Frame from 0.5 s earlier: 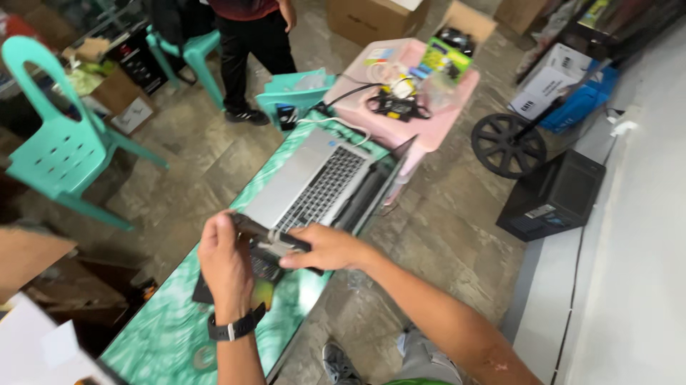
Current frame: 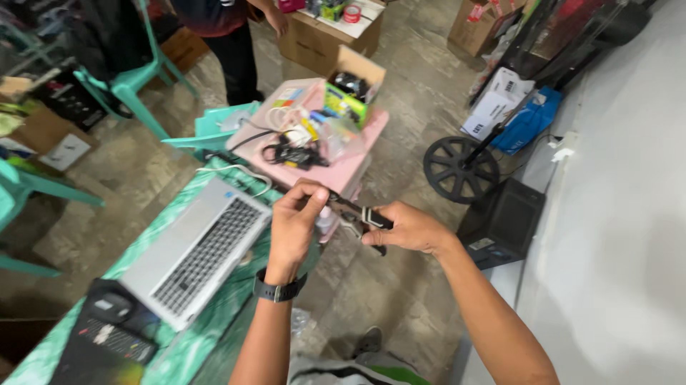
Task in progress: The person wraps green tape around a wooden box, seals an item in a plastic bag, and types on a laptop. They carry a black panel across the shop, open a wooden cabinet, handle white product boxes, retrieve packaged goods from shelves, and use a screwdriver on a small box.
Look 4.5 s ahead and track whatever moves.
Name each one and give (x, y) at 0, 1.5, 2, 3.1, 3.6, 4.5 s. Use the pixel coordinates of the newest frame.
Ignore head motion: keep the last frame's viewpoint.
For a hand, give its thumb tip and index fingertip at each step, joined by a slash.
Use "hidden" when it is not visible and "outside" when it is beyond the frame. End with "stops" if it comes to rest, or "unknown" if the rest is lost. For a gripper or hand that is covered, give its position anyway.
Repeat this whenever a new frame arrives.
black and silver pliers-like hand tool: (358, 217) (425, 35) (417, 8) outside outside outside
left hand: (323, 193)/(326, 196) outside outside outside outside outside
right hand: (365, 243)/(369, 239) (409, 70)/(407, 60) (406, 42)/(403, 41) outside outside outside

